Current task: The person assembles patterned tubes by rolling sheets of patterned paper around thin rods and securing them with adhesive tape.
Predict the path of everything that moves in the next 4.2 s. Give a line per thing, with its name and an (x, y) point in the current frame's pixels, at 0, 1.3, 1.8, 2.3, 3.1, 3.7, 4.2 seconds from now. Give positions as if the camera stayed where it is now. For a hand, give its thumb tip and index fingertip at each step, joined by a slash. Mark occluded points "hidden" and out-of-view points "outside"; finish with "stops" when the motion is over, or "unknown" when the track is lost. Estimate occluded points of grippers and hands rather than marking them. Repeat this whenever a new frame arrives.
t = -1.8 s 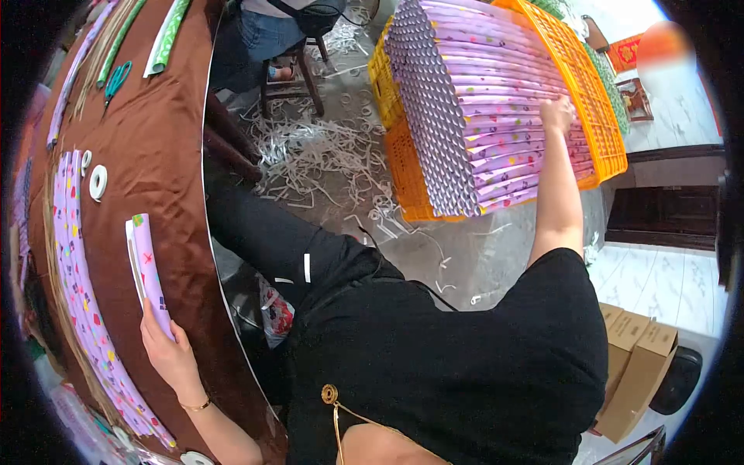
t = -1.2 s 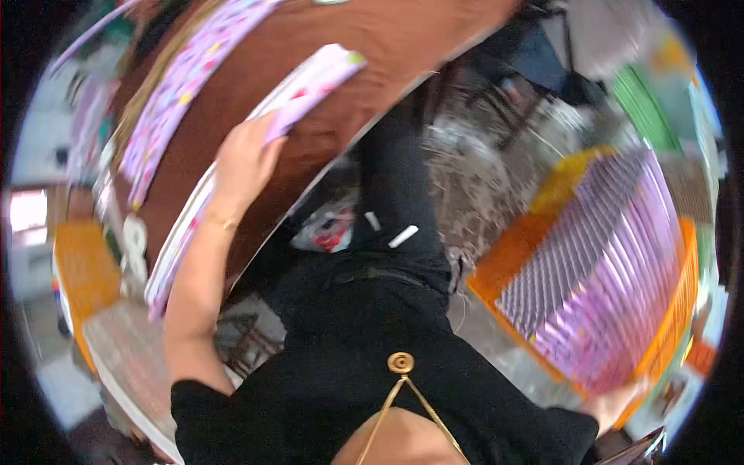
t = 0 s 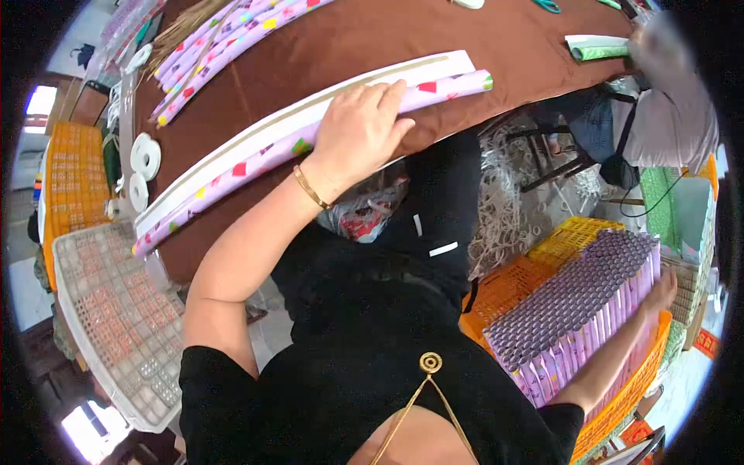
purple patterned paper roll: (291, 137) (340, 121) (353, 108) (332, 109) (298, 128) (282, 134) (291, 116)
teal-handled scissors: (544, 5) (560, 25) (618, 423) (602, 429) (625, 428) (583, 121) (577, 65)
flexible brown strip: hidden hidden hidden hidden hidden (444, 198) (456, 105)
left hand: (406, 124)/(401, 87) (435, 117)/(435, 78) (446, 119)/(450, 83) (439, 121)/(437, 85) (437, 114)/(430, 79) (445, 87)/(454, 66) (459, 85)/(473, 104)
right hand: (662, 272)/(669, 270) (562, 44)/(575, 38) (622, 413)/(614, 424) (612, 410)/(600, 418) (647, 356)/(643, 364) (581, 110)/(573, 101) (578, 47)/(573, 44)

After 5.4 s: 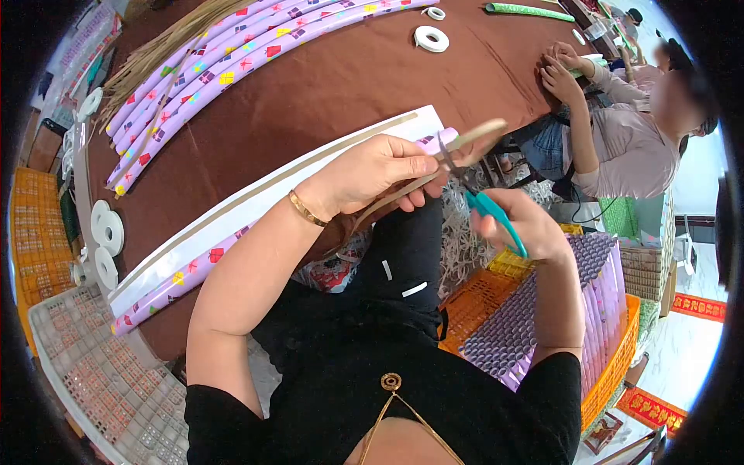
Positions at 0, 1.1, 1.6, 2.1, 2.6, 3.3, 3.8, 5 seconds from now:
purple patterned paper roll: (267, 207) (267, 207) (267, 207) (267, 207) (267, 207) (267, 207) (304, 160) (325, 152)
teal-handled scissors: (477, 200) (612, 379) (541, 210) (480, 69) stops
long thin brown strip: (263, 188) (263, 188) (263, 188) (263, 188) (263, 188) (263, 188) (263, 188) (307, 166)
short brown strip piece: hidden (458, 147) (441, 130) (410, 111) (396, 111) (406, 127) (436, 109) (426, 106)
left hand: (432, 159)/(439, 179) (418, 151)/(422, 169) (409, 133)/(420, 155) (406, 124)/(415, 150) (403, 118)/(414, 148) (398, 126)/(403, 131) (413, 165)/(408, 129) (423, 164)/(415, 117)
right hand: (483, 228)/(479, 227) (619, 366)/(613, 371) (537, 218)/(547, 205) (478, 81)/(479, 63) (423, 123)/(407, 110) (425, 129)/(424, 132) (449, 104)/(452, 111) (434, 105)/(439, 109)

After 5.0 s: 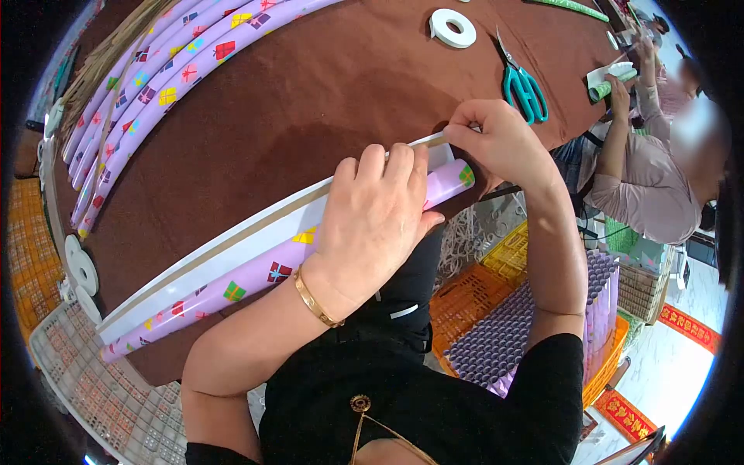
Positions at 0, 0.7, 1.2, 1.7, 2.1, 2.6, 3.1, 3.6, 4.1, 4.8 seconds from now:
purple patterned paper roll: (285, 244) (284, 243) (280, 252) (264, 237) (249, 242) (241, 244) (245, 243) (219, 263) (243, 271) (248, 272)
teal-handled scissors: (518, 83) (518, 83) (519, 79) (530, 117) (524, 217) (504, 206) (532, 109) (538, 62) (538, 62) hidden
long thin brown strip: (274, 217) (272, 218) (264, 218) (257, 214) (252, 210) (239, 216) (239, 219) (233, 227) stops
short brown strip piece: (439, 139) (439, 139) (464, 139) (464, 137) (467, 139) (466, 138) (460, 138) (446, 146) stops
left hand: (424, 219)/(421, 158) (428, 218)/(418, 159) (447, 196)/(424, 166) (437, 150)/(422, 131) (438, 140)/(424, 136) (438, 140)/(421, 136) (449, 137)/(432, 125) (452, 97)/(429, 91) (246, 303)/(212, 273) (249, 300)/(212, 273)
right hand: (449, 131)/(454, 134) (455, 125)/(478, 116) (524, 103)/(539, 94) (527, 151)/(525, 144) (518, 256)/(505, 231) (494, 241)/(496, 219) (536, 127)/(547, 124) (436, 201)/(422, 170) (419, 228)/(426, 179) (312, 280)/(331, 206)

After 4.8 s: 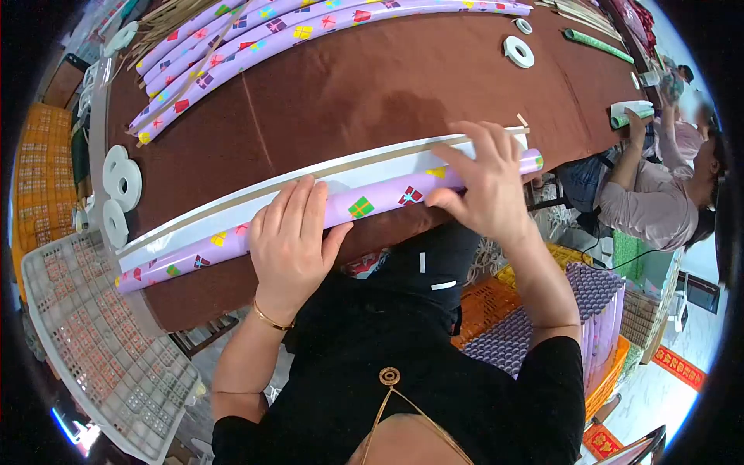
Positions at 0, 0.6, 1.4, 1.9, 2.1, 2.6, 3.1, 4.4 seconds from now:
purple patterned paper roll: (343, 200) (334, 201) (277, 219) (300, 216) (335, 195) (330, 191) (329, 194) (322, 200)
left hand: (344, 222)/(320, 184) (344, 223)/(318, 186) (300, 240)/(251, 208) (221, 260)/(181, 235) (214, 258)/(180, 232) (213, 255)/(182, 229) (213, 254)/(183, 229) (232, 255)/(191, 234)
right hand: (423, 200)/(444, 147) (377, 219)/(397, 159) (345, 225)/(359, 169) (383, 204)/(380, 161) (501, 123)/(501, 99) (554, 139)/(542, 129) (562, 172)/(558, 169) (558, 207)/(563, 197)

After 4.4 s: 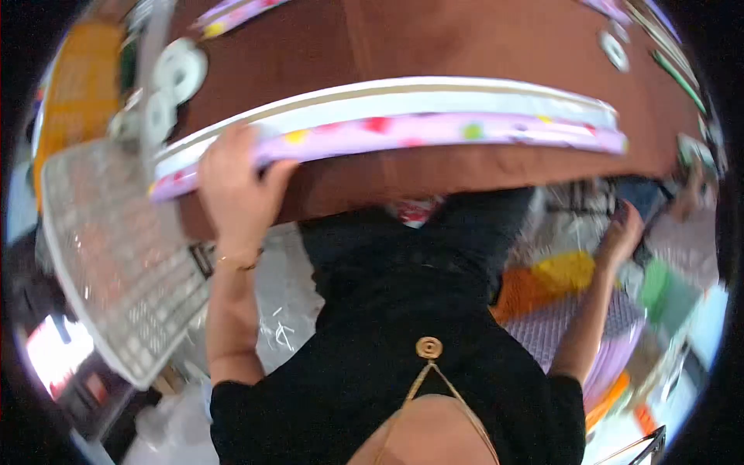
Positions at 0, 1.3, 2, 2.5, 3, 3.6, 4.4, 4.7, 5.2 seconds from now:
purple patterned paper roll: (413, 122) (396, 72) (387, 75) (403, 78) (408, 106) (439, 112) (412, 134) (407, 125) (427, 111)
long thin brown strip: (413, 88) hidden hidden hidden (417, 66) (426, 77) (412, 77) stops
left hand: (294, 160)/(251, 128) (305, 139)/(288, 121) (292, 165)/(253, 138) (280, 119)/(269, 116) (300, 138)/(289, 122) (315, 155)/(302, 139) (356, 174)/(340, 147) (347, 165)/(336, 146) (319, 145)/(318, 137)
right hand: (616, 212)/(622, 204) (584, 73)/(575, 42) (601, 63)/(608, 47) (579, 85)/(591, 75) (573, 116)/(570, 100) (574, 102)/(579, 92) (510, 153)/(526, 116) (515, 135)/(528, 111) (537, 118)/(541, 103)

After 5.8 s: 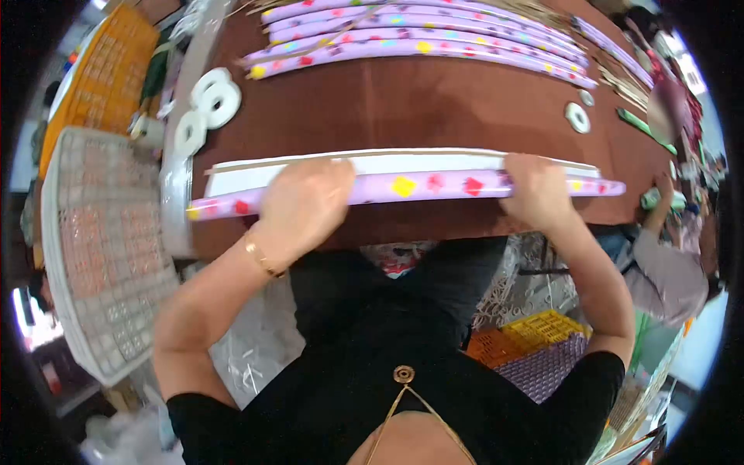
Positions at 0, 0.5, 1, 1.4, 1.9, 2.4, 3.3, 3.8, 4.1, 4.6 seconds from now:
purple patterned paper roll: (418, 183) (419, 189) (431, 191) (441, 144) (412, 190) (399, 183) (425, 175) (466, 171) (396, 176) (384, 168)
long thin brown strip: (418, 151) (415, 158) (433, 164) (423, 156) (411, 147) (391, 150) (422, 149) (464, 151) (394, 156) (381, 152)
left hand: (336, 189)/(339, 183) (341, 205)/(343, 196) (342, 199)/(344, 184) (320, 155)/(334, 130) (361, 218)/(349, 192) (357, 216)/(344, 190) (354, 204)/(357, 173) (351, 192)/(356, 167) (283, 188)/(261, 152) (184, 220)/(179, 199)
right hand: (510, 186)/(512, 174) (524, 182)/(522, 174) (480, 208)/(499, 180) (517, 164)/(539, 134) (476, 207)/(487, 177) (477, 202)/(487, 171) (475, 194)/(480, 163) (478, 182)/(489, 169) (477, 170)/(480, 162) (481, 165)/(480, 161)

